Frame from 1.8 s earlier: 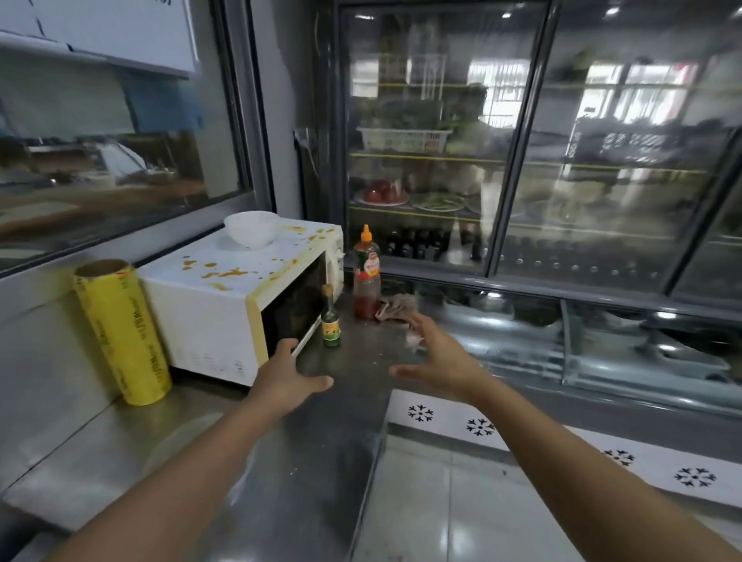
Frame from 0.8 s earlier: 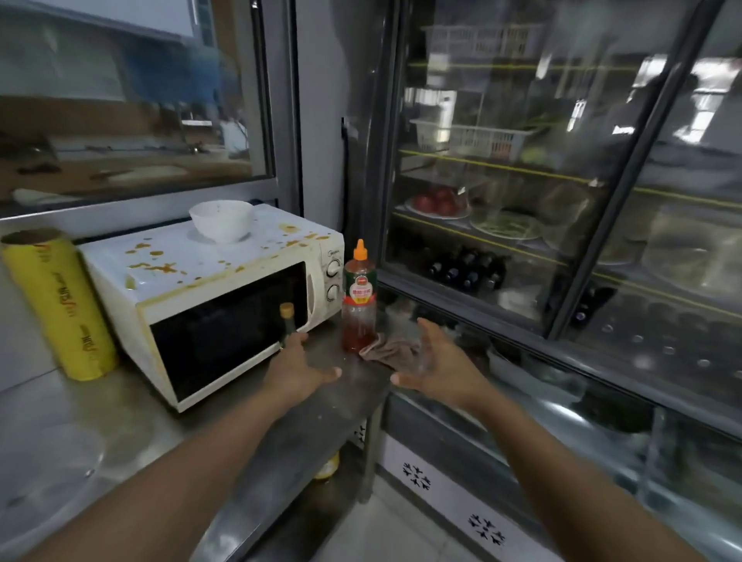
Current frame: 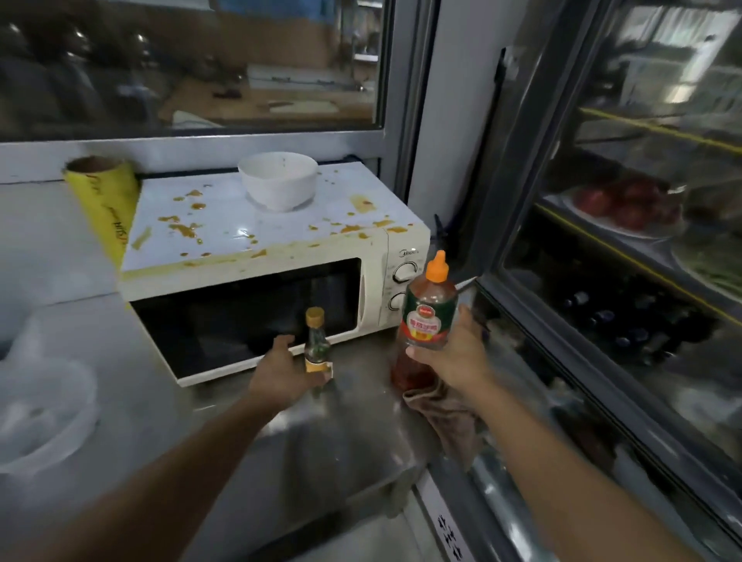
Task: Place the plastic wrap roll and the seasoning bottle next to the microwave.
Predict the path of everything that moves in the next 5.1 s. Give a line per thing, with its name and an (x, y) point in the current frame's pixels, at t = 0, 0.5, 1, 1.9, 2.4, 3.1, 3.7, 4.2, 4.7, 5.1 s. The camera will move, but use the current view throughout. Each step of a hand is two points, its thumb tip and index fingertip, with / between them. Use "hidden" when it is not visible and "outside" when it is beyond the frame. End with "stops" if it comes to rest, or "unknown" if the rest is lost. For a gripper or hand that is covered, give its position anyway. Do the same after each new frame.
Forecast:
small green glass bottle with gold cap: (318, 348) (318, 352) (317, 349) (260, 371) outside hidden outside outside outside outside
ketchup squeeze bottle with orange cap: (425, 326) (420, 324) (408, 315) (351, 313) (164, 362) outside outside outside outside outside
left hand: (334, 372)/(294, 337) (337, 376)/(297, 348) (335, 362)/(313, 343) (281, 381)/(259, 368) (17, 531)/outside unknown
right hand: (404, 351)/(446, 306) (405, 333)/(435, 300) (388, 323)/(418, 290) (333, 335)/(363, 287) (96, 425)/(156, 322) unknown

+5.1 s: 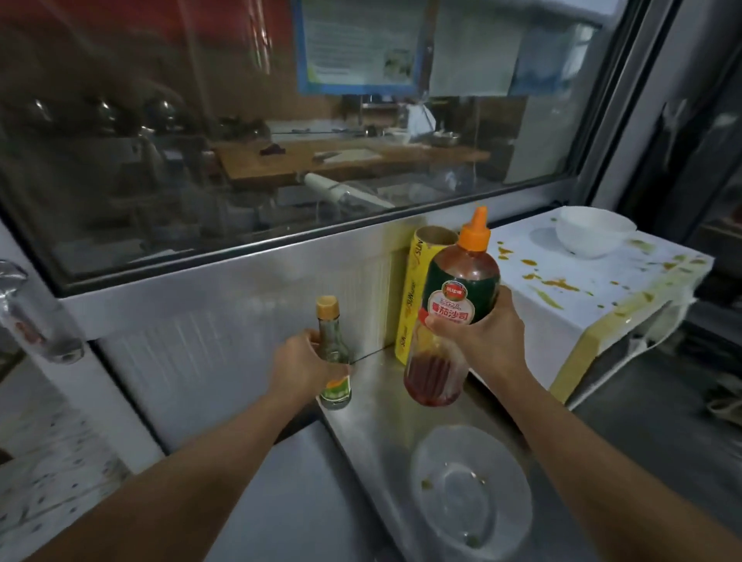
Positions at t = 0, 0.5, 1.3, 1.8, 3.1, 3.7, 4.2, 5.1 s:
small green glass bottle with gold cap: (333, 355) (374, 326) (392, 327) stops
ketchup squeeze bottle with orange cap: (453, 313) (462, 308) (453, 321) (416, 324) (366, 324) (365, 314) stops
clear plastic bowl: (471, 490) (471, 490) (471, 490) (471, 490) (471, 490) (471, 490) (456, 473) (385, 408)
left hand: (351, 369)/(327, 346) (389, 335)/(367, 320) (403, 343)/(384, 323) (374, 359)/(361, 331) (339, 381)/(336, 351) (378, 421)/(372, 391) (403, 457)/(405, 447) (358, 402)/(339, 376)
right hand: (424, 322)/(468, 286) (439, 317)/(474, 290) (434, 333)/(467, 309) (399, 336)/(431, 311) (360, 349)/(383, 340) (435, 400)/(467, 379) (507, 495)/(513, 485) (426, 395)/(450, 374)

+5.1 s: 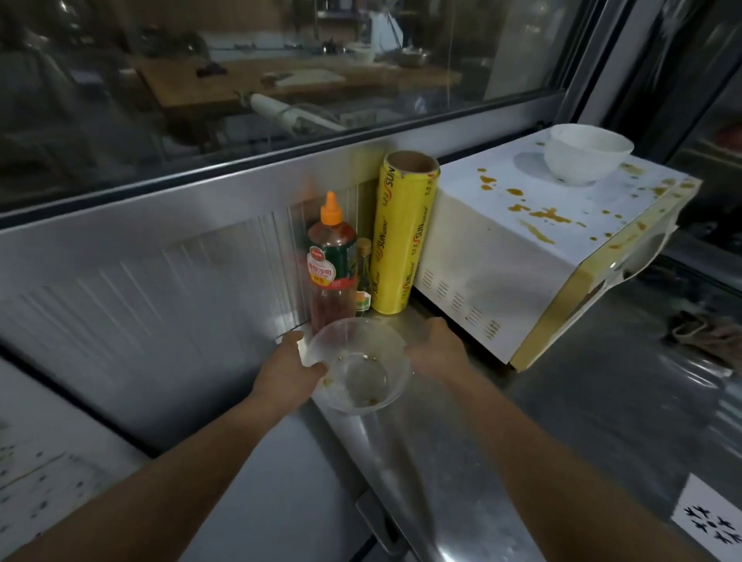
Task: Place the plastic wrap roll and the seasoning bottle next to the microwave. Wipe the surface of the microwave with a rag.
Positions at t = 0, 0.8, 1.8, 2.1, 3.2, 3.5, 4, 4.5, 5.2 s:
white bowl: (587, 153) (587, 153) (585, 148) (577, 150) (370, 319) (352, 349) (353, 365) stops
left hand: (327, 360)/(304, 332) (467, 267)/(442, 232) (519, 169)/(499, 148) (506, 175)/(488, 152) (296, 356)/(282, 342) (294, 382)/(283, 371) (301, 389)/(286, 375) (308, 387)/(292, 366) (500, 498)/(478, 458)
right hand: (402, 347)/(427, 321) (589, 260)/(654, 223) (605, 149)/(633, 142) (614, 154)/(625, 139) (406, 319)/(398, 293) (380, 345)/(379, 322) (381, 362)/(389, 344) (385, 360)/(408, 324) (642, 523)/(683, 459)

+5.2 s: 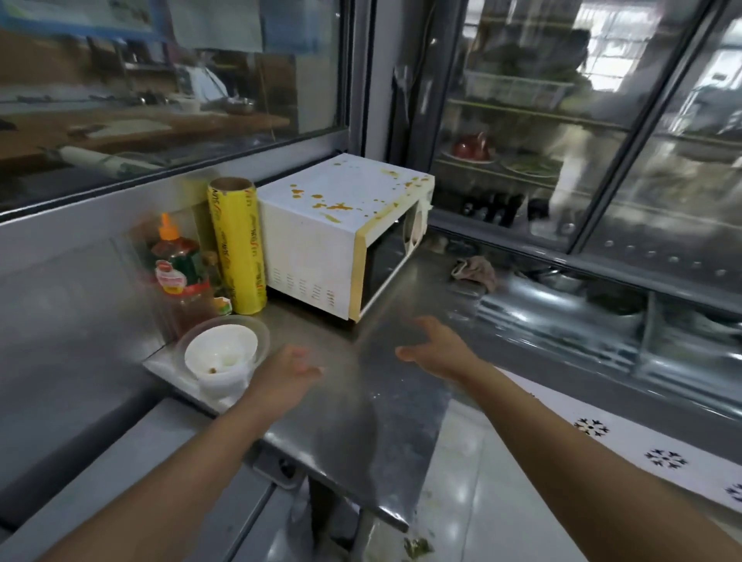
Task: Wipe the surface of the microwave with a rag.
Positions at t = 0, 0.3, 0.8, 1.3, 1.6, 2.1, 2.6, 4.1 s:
brown rag: (475, 272) (475, 272) (475, 272) (475, 272) (475, 272) (475, 272) (472, 280) (522, 188)
left hand: (324, 368)/(311, 356) (423, 389)/(409, 374) (621, 404)/(589, 385) (562, 312)/(537, 300) (520, 275)/(501, 270) (479, 264)/(469, 257) (471, 272)/(455, 274) (494, 116)/(511, 121)
right hand: (395, 347)/(416, 315) (498, 386)/(503, 356) (696, 412)/(687, 374) (617, 311)/(607, 287) (569, 275)/(573, 264) (499, 256)/(487, 246) (476, 266)/(468, 269) (486, 207)/(492, 235)

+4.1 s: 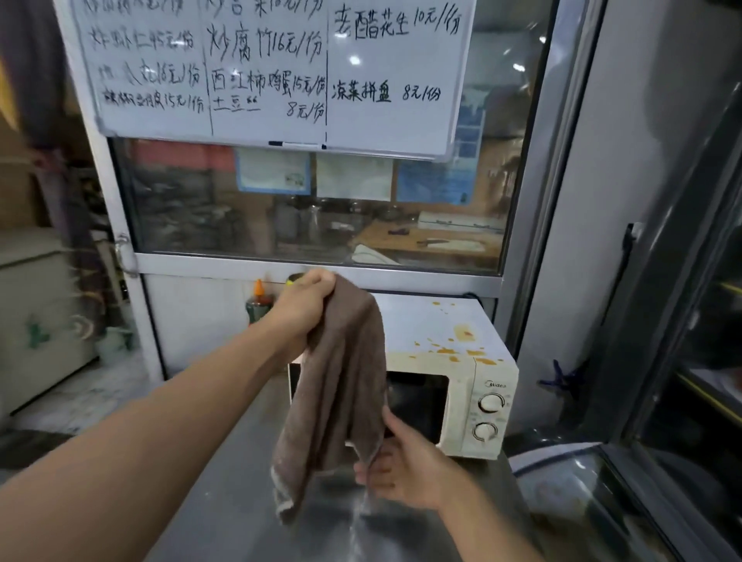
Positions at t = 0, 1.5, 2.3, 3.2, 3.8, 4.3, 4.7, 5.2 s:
brown rag: (334, 388) (375, 383) (420, 372) (470, 352) (433, 346) (365, 343) (336, 342) (315, 333)
left hand: (331, 275)/(336, 287) (324, 326)/(307, 349) (408, 337)/(416, 327) (404, 368)/(396, 327) (378, 357)/(380, 311) (316, 360)/(315, 313) (310, 362)/(302, 316) (294, 352)/(286, 309)
right hand: (376, 406)/(359, 452) (438, 342)/(452, 362) (438, 365)/(460, 338) (457, 365)/(451, 337) (421, 358)/(417, 331) (353, 359)/(346, 334) (314, 356)/(317, 328) (297, 331)/(296, 318)

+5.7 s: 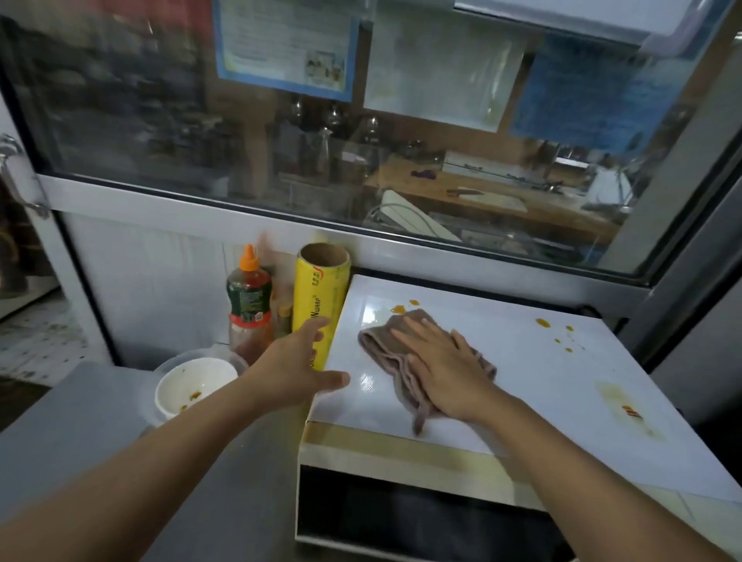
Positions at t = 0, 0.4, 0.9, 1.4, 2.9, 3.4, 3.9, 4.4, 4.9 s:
brown rag: (415, 359) (393, 330) (394, 335) (502, 325) (616, 422) (574, 468) (401, 441) outside outside
left hand: (351, 375)/(331, 313) (363, 362)/(341, 304) (362, 363)/(331, 289) (456, 347)/(439, 311) (450, 408)/(440, 372) (317, 450)/(319, 401) (314, 480)/(305, 392) (408, 450)/(427, 479) outside
right hand: (409, 348)/(392, 322) (371, 334)/(356, 307) (374, 340)/(358, 311) (484, 317)/(479, 292) (583, 416)/(567, 370) (532, 471)/(515, 404) (383, 462)/(354, 412) outside/(511, 484) outside

